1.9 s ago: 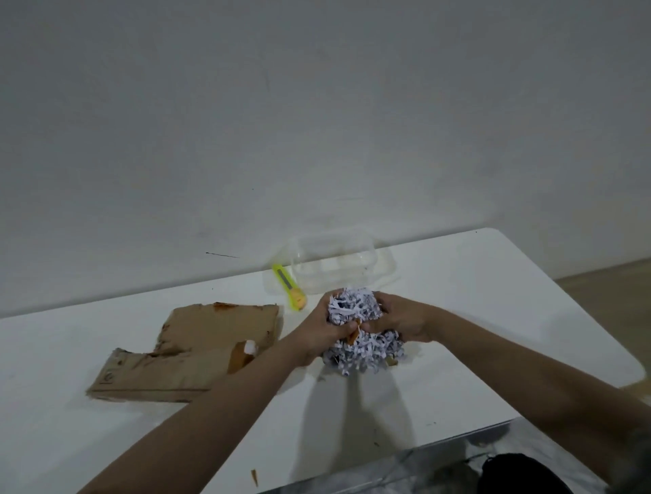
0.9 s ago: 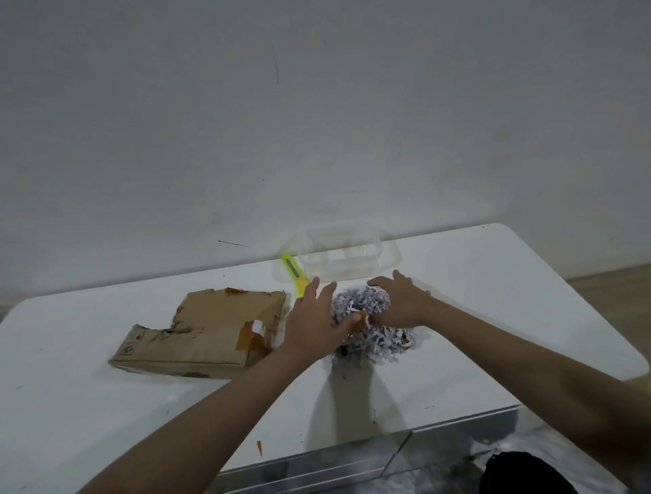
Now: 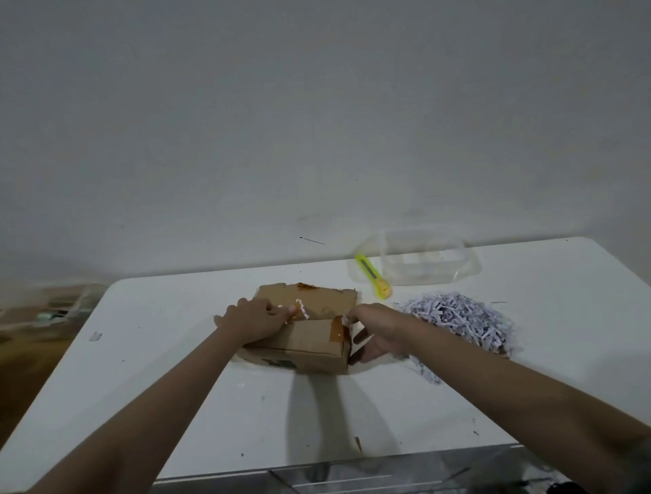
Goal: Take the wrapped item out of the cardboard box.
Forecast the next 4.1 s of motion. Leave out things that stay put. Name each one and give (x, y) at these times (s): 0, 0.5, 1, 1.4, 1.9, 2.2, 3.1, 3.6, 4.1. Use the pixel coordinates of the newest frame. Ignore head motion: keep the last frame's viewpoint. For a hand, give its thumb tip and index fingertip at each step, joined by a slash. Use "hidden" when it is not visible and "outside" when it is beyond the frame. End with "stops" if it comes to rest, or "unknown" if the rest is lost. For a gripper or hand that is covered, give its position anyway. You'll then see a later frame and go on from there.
brown cardboard box: (297, 336) (297, 307) (289, 312) (291, 303) (289, 302) (289, 305) (290, 315) (287, 315) (291, 309)
left hand: (298, 305)/(274, 312) (303, 314)/(284, 305) (293, 313)/(268, 293) (287, 304)/(263, 285) (284, 302)/(263, 299) (276, 291)/(275, 302) (274, 301)/(270, 275) (272, 298)/(271, 275) (261, 312)/(257, 288)
right hand: (345, 325)/(343, 326) (353, 312)/(343, 296) (348, 312)/(333, 275) (321, 315)/(317, 276) (319, 308)/(321, 302) (317, 319)/(320, 315) (318, 290)/(315, 274) (317, 297)/(315, 288) (304, 317)/(308, 307)

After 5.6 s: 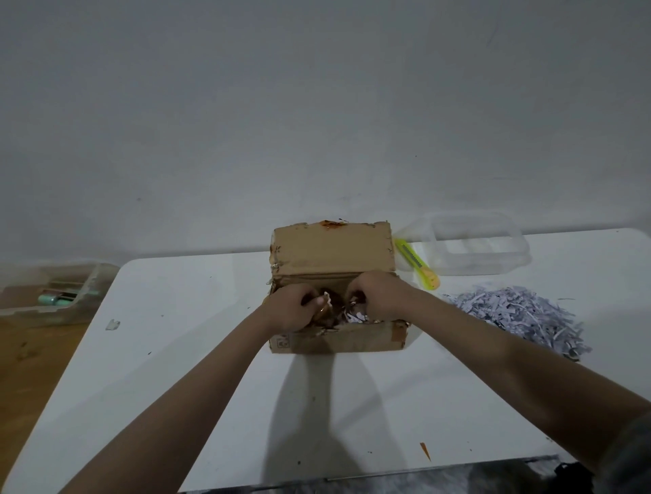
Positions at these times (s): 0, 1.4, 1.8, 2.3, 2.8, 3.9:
brown cardboard box: (334, 295) (322, 303) (322, 303) (322, 303) (322, 303) (330, 297)
left hand: (322, 297)/(319, 305) (389, 260)/(382, 254) (499, 290)/(491, 293) (501, 293)/(496, 298) (485, 305)/(483, 291) (335, 343)/(273, 284)
right hand: (366, 305)/(348, 301) (403, 278)/(393, 263) (527, 303)/(523, 294) (530, 311)/(520, 305) (530, 298)/(519, 299) (321, 322)/(327, 315)

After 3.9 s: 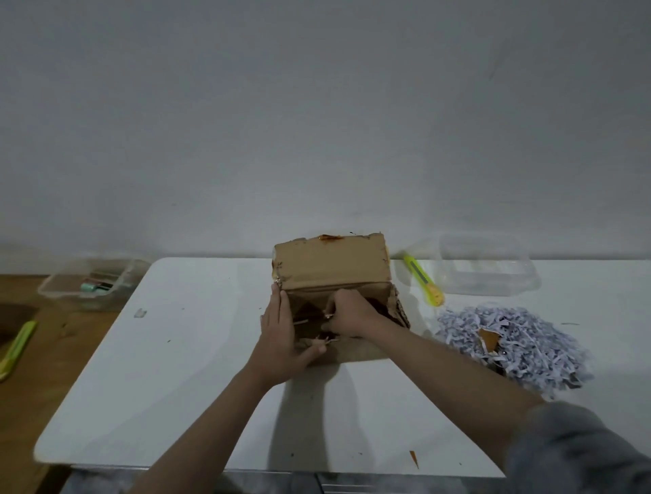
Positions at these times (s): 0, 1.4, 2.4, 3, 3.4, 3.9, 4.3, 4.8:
pile of white shredded paper: (514, 346) (514, 346) (510, 360) (515, 353) (541, 349) (550, 342) (565, 340) (587, 337)
slim brown box with green highlighter: hidden hidden hidden hidden hidden (559, 371) (559, 371) (554, 351)
left hand: (333, 344)/(282, 286) (338, 341)/(297, 279) (438, 329)/(409, 275) (472, 343)/(481, 332) (537, 360)/(505, 316) (466, 333)/(469, 319) (481, 341)/(479, 312) (509, 362)/(494, 336)
right hand: (324, 327)/(331, 320) (501, 310)/(498, 321) (508, 324)/(503, 308) (529, 347)/(524, 333) (536, 351)/(527, 325) (571, 323)/(573, 323) (588, 335)/(573, 308) (535, 357)/(555, 344)

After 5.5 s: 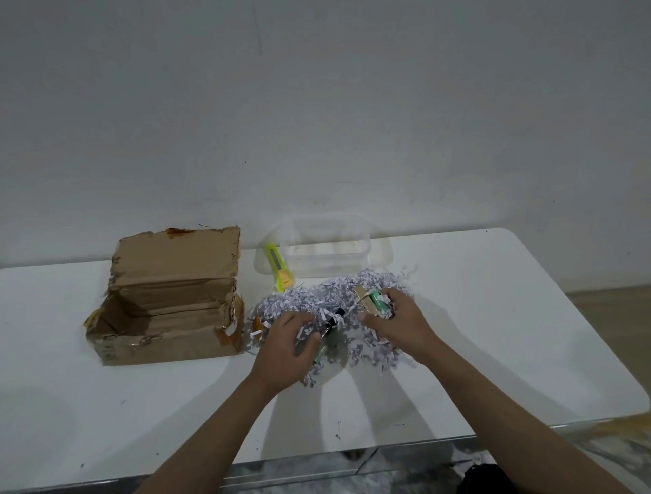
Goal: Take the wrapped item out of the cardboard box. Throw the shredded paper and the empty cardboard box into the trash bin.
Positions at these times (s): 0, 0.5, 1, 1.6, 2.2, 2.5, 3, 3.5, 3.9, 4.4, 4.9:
pile of white shredded paper: (338, 311) (338, 311) (338, 311) (338, 311) (338, 311) (338, 311) (338, 311) (338, 311) (350, 319) (348, 327) (339, 319)
slim brown box with green highlighter: (373, 303) (364, 313) (424, 259) (438, 275) (445, 288) stops
black pen with green correction tape: (329, 329) (320, 331) (321, 330) (319, 334) (321, 331) (344, 311) (414, 260) (462, 271) (471, 278) stops
left hand: (319, 331)/(317, 318) (318, 329)/(317, 319) (317, 328)/(316, 319) (290, 334)/(284, 316) (288, 336)/(284, 315) (290, 338)/(284, 319) (293, 334)/(285, 313) (317, 343)/(299, 302) (309, 309)/(272, 287) (331, 309)/(323, 288) (322, 311)/(329, 299)
right hand: (356, 313)/(368, 304) (358, 311)/(371, 298) (424, 242)/(439, 234) (433, 272)/(436, 262) (318, 332)/(328, 328) (354, 304)/(349, 304) (415, 266)/(423, 266) (461, 272)/(474, 271) (370, 276)/(380, 257) (350, 312)/(358, 283) (344, 303)/(340, 298)

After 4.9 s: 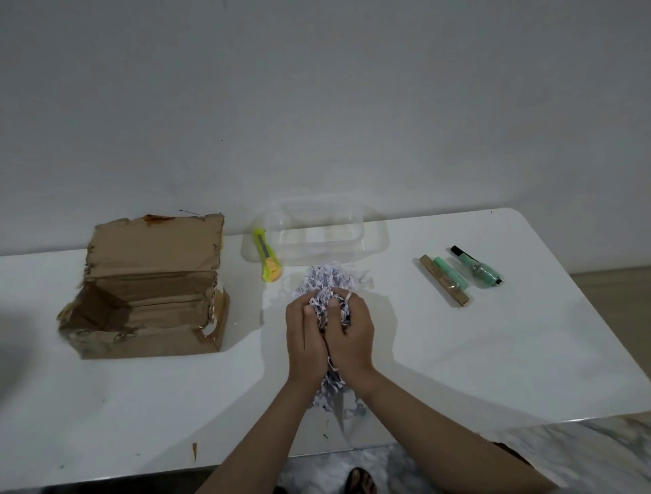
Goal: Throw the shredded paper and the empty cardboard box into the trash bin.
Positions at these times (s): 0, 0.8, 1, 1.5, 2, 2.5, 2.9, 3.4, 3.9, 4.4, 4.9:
pile of white shredded paper: (330, 311) (458, 329) (563, 405) outside outside (478, 491) stops
small clump of paper shreds: hidden (339, 276) (339, 276) (339, 276) (339, 276) (339, 276) (339, 276) (339, 276) (339, 276) (300, 285) (290, 314)
left hand: (308, 305)/(317, 291) (427, 312)/(449, 316) (544, 398)/(575, 407) outside outside (531, 472)/(518, 481) outside (561, 432)/(552, 416) (254, 374)/(248, 351) (261, 373)/(253, 344) (260, 373)/(250, 344)
right hand: (332, 296)/(329, 289) (489, 333)/(480, 323) (628, 446)/(616, 431) outside outside outside outside (589, 432)/(582, 413) (336, 335)/(358, 315) (282, 301)/(300, 282) (287, 328)/(282, 315)

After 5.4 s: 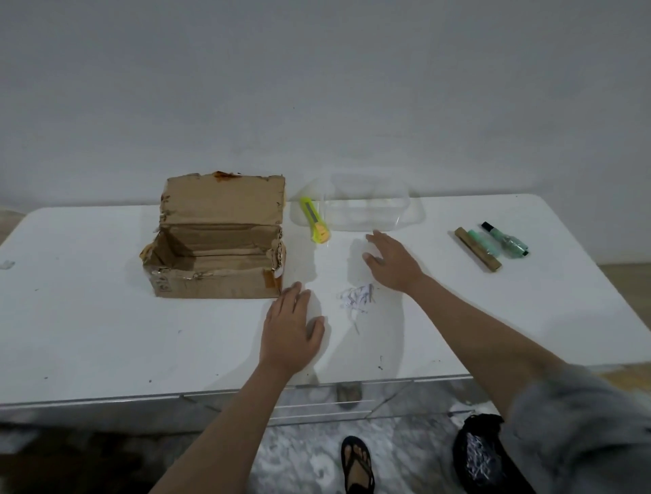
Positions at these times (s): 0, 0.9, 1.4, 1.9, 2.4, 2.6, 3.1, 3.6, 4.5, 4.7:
small clump of paper shreds: (357, 298) (354, 318) (328, 313) hidden hidden hidden hidden hidden hidden hidden
left hand: (319, 317)/(306, 296) (310, 312)/(305, 295) (298, 309)/(297, 296) (302, 312)/(301, 299) (437, 328)/(425, 314) (539, 338)/(519, 320) (583, 342)/(564, 318) (586, 345)/(561, 322) (590, 350)/(567, 323) (587, 351)/(563, 323)
right hand: (366, 254)/(370, 235) (367, 331)/(405, 305) (324, 309)/(332, 315) (368, 277)/(371, 315) (554, 336)/(549, 370) (630, 397)/(620, 421) (636, 456)/(626, 476) (628, 467)/(594, 469) outside/(645, 474) outside

